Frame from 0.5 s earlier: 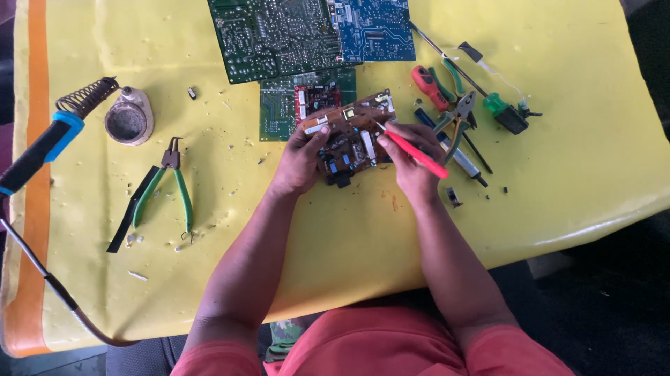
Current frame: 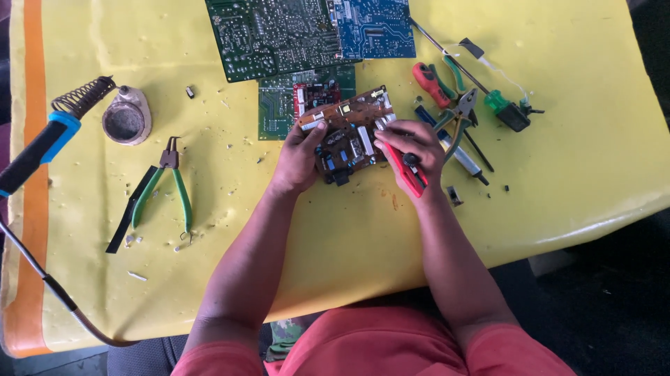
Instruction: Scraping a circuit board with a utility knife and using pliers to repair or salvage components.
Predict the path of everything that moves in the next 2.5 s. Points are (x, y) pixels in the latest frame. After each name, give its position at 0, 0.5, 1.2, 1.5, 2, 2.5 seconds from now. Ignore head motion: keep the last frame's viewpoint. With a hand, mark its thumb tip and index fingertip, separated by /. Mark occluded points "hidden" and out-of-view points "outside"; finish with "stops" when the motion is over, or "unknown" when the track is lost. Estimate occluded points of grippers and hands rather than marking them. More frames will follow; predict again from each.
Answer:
left hand: (327, 123)/(328, 105) (326, 124)/(329, 106) (328, 126)/(331, 105) (325, 126)/(328, 107) (324, 123)/(327, 113) (328, 127)/(335, 117)

